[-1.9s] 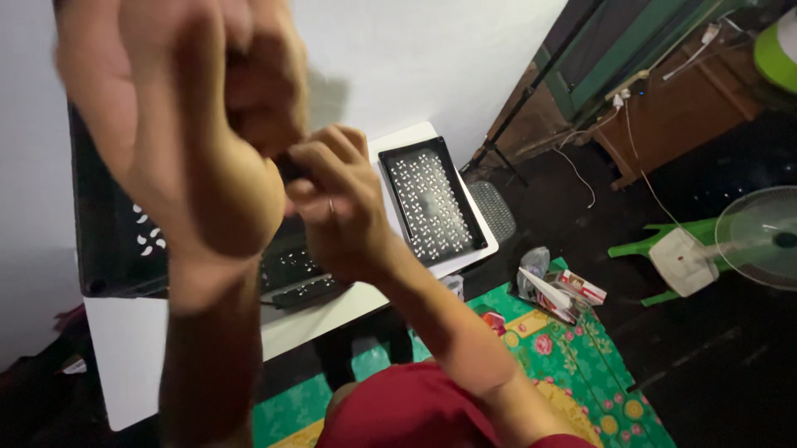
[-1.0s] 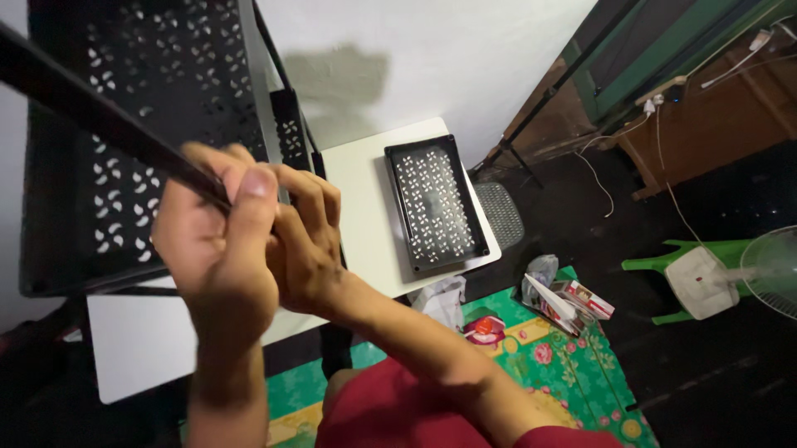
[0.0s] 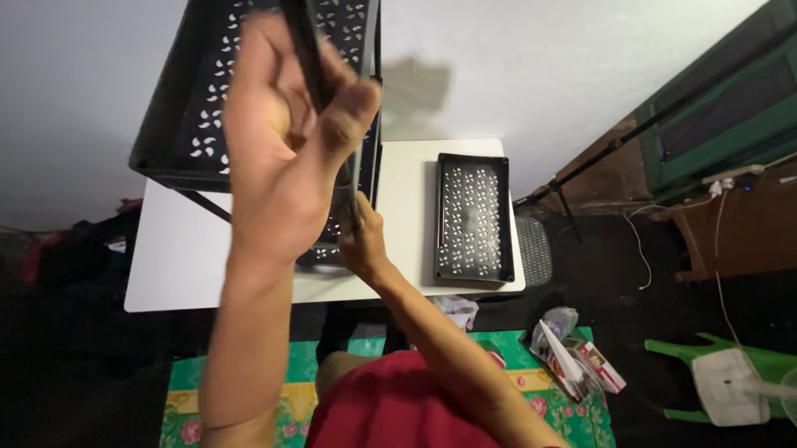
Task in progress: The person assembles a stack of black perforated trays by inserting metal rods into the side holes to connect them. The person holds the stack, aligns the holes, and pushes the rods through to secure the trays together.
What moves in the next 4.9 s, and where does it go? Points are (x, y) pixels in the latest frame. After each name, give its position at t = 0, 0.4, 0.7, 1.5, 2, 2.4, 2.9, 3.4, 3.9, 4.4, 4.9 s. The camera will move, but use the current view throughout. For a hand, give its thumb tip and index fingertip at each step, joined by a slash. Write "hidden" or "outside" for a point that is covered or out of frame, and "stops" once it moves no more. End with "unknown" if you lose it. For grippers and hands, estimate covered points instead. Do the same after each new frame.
black tiered tray rack: (224, 124) (300, 207) (229, 144) (300, 168) (239, 191) (132, 99) (128, 90) (182, 105) (149, 123) (235, 86) (266, 77)
black metal rod: (321, 87) (331, 49) (337, 48) (340, 15) (314, 107) (249, 122) (282, 110) (309, 101) (272, 107) (358, 71) (431, 50)
left hand: (375, 86)/(343, 103) (376, 48)/(357, 100) (288, 9)/(350, 87) outside outside/(245, 68) outside/(192, 91) (213, 71)/(233, 129) (297, 94)/(279, 122) (328, 125)/(272, 138) (341, 160)/(332, 156) (407, 128)/(398, 111)
right hand: (345, 207)/(341, 207) (346, 212)/(335, 216) (347, 214)/(339, 221) (335, 210)/(388, 148) (301, 127)/(300, 146) (256, 150)/(256, 145) (258, 151)/(251, 140) (282, 172)/(311, 135) (381, 189)/(397, 174) (434, 228)/(444, 223) (425, 222)/(436, 226)

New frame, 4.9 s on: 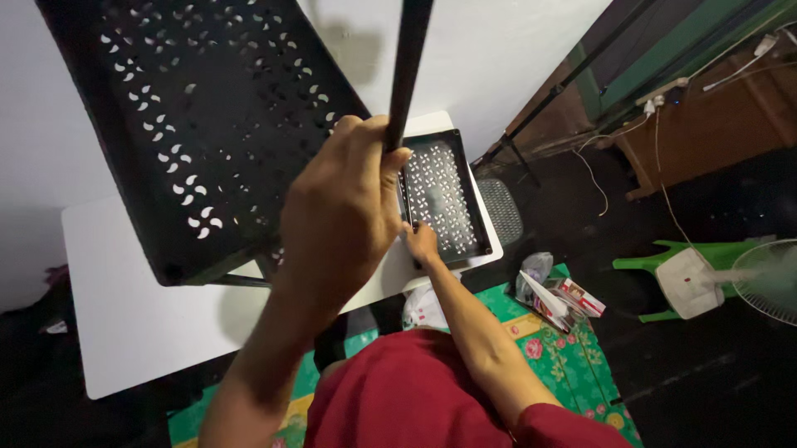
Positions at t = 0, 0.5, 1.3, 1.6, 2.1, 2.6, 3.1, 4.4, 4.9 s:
black tiered tray rack: (237, 131) (247, 128) (203, 147) (130, 169) (116, 167) (106, 175) (89, 178) stops
black metal rod: (408, 62) (276, 14) stops
black metal rod: (406, 199) (415, 222) (461, 176) (452, 172) (248, 140) (232, 150) (161, 205) (187, 133) (143, 133)
left hand: (402, 149)/(391, 135) (413, 159)/(382, 128) (319, 206)/(303, 210) (313, 220)/(267, 180) (284, 239)/(248, 212) (264, 237)/(252, 213) (269, 227)/(255, 214) (274, 229)/(243, 238) (271, 240)/(249, 240)
right hand: (399, 215)/(410, 215) (409, 221)/(405, 225) (435, 213)/(426, 208) (437, 188)/(426, 172) (272, 123)/(254, 162) (204, 174)/(228, 164) (98, 124)/(184, 138) (211, 141)/(205, 199) (183, 192)/(158, 212)

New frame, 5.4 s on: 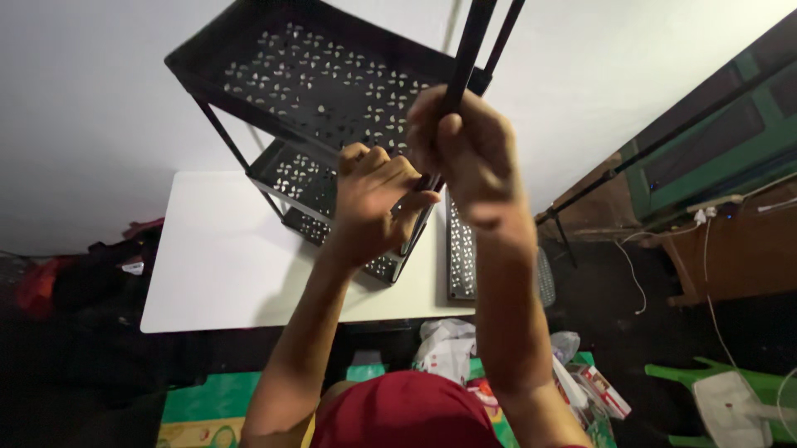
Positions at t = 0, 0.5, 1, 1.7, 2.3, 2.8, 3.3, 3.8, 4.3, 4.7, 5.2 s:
black tiered tray rack: (326, 124) (332, 120) (333, 124) (346, 117) (352, 123) (338, 126) (327, 123) (316, 114) (323, 113) (318, 110) (316, 105)
black metal rod: (461, 75) (470, 63) (459, 69) (453, 81) (446, 92) (451, 94) (465, 82) (455, 77) stops
left hand: (438, 196)/(416, 192) (434, 191)/(422, 181) (420, 190)/(423, 183) (427, 191)/(424, 173) (439, 192)/(420, 181) (504, 166)/(453, 75) (512, 100)/(478, 112) (495, 111)/(470, 124) (489, 132)/(460, 141) (486, 139)/(457, 136) (481, 147)/(450, 124)
right hand: (446, 112)/(415, 127) (436, 106)/(420, 114) (427, 121)/(422, 115) (434, 155)/(432, 141) (436, 176)/(442, 137) (416, 174)/(439, 160) (426, 193)/(425, 183) (419, 184)/(421, 172) (419, 181)/(421, 175) (419, 184)/(432, 176) (427, 181)/(424, 185)

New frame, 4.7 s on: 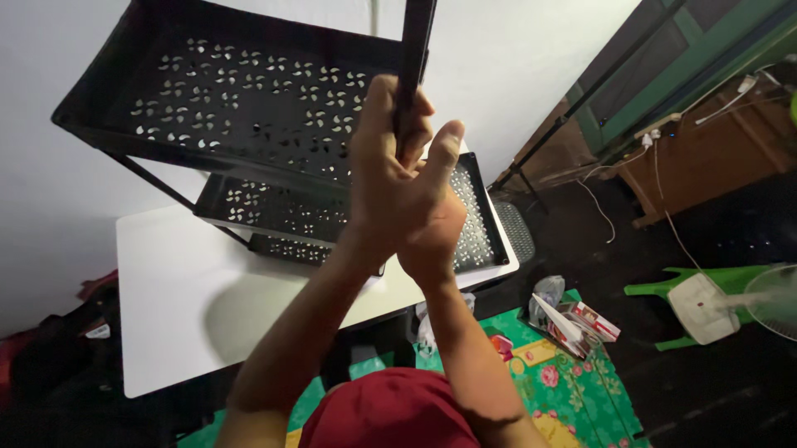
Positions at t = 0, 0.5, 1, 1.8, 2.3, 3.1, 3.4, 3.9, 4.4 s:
black tiered tray rack: (261, 137) (258, 133) (266, 140) (248, 128) (253, 137) (254, 136) (252, 132) (245, 138) (248, 138)
black metal rod: (411, 68) (408, 71) (440, 68) (438, 11) (418, 30) (409, 55) (404, 57) (408, 44) (428, 46)
left hand: (459, 126)/(427, 131) (458, 137)/(417, 120) (466, 145)/(440, 140) (485, 67)/(457, 79) (454, 106)/(428, 119) (442, 151)/(396, 112) (444, 133)/(409, 88) (448, 99)/(429, 88) (452, 123)/(415, 150)
right hand: (394, 184)/(404, 171) (402, 180)/(400, 184) (390, 188)/(392, 173) (396, 186)/(389, 179) (391, 187)/(387, 179) (436, 169)/(397, 172) (385, 188)/(389, 177) (390, 187)/(385, 180) (386, 187)/(378, 163)

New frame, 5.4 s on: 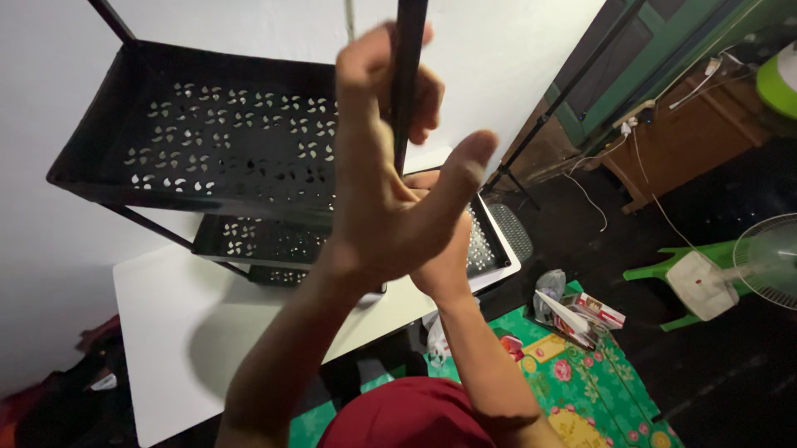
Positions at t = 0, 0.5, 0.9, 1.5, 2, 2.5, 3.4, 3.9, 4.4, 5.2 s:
black metal rod: (406, 75) (404, 64) (398, 63) (399, 77) (395, 86) (378, 87) (350, 86) (374, 79) (363, 87) (383, 104)
left hand: (473, 120)/(434, 92) (455, 89)/(419, 63) (438, 81)/(413, 79) (465, 97)/(432, 114) (456, 121)/(417, 161) (432, 128)/(401, 149) (416, 128)/(392, 141) (436, 90)/(402, 124) (438, 121)/(390, 155) (401, 139)/(394, 150)
right hand: (390, 206)/(395, 193) (388, 189)/(390, 175) (387, 195)/(386, 181) (378, 197)/(378, 186) (379, 195)/(382, 190) (380, 212)/(377, 197) (368, 201)/(360, 184) (372, 211)/(374, 172) (371, 200)/(377, 193) (373, 59)/(375, 46)

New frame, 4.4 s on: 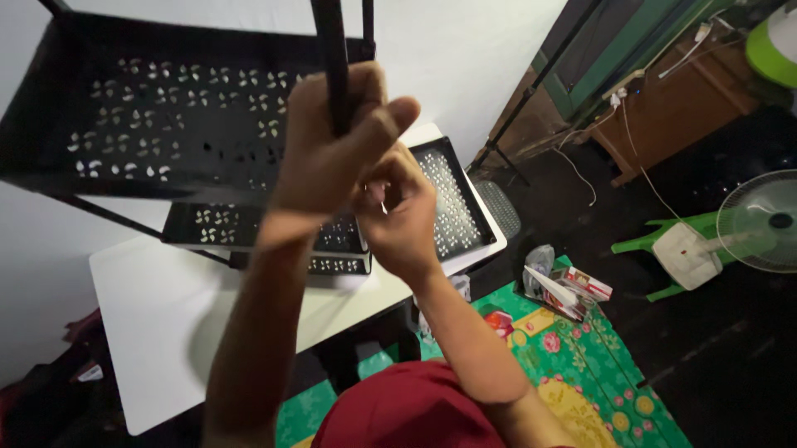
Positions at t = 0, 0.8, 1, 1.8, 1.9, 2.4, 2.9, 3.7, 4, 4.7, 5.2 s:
black tiered tray rack: (205, 156) (208, 148) (207, 149) (212, 143) (213, 149) (219, 152) (230, 149) (226, 150) (236, 156) (232, 139) (231, 145)
black metal rod: (334, 68) (357, 87) (360, 82) (359, 86) (374, 51) (363, 56) (363, 58) (382, 47) (424, 29) (394, 58) (390, 51)
left hand: (417, 103)/(368, 142) (379, 123)/(373, 135) (389, 136)/(383, 137) (373, 159)/(376, 144) (375, 163)/(382, 152) (367, 171)/(380, 157) (375, 188)/(366, 182) (383, 175)/(369, 174) (386, 165)/(387, 155) (396, 143)/(373, 147) (387, 137)/(381, 139)
right hand: (353, 189)/(358, 182) (339, 35)/(341, 21) (344, 6)/(332, 50) (373, 37)/(328, 63) (403, 32)/(355, 99) (381, 68)/(342, 114) (392, 74)/(360, 122) (412, 51)/(361, 108) (437, 37)/(385, 86) (405, 51)/(373, 78) (376, 56)/(353, 69)

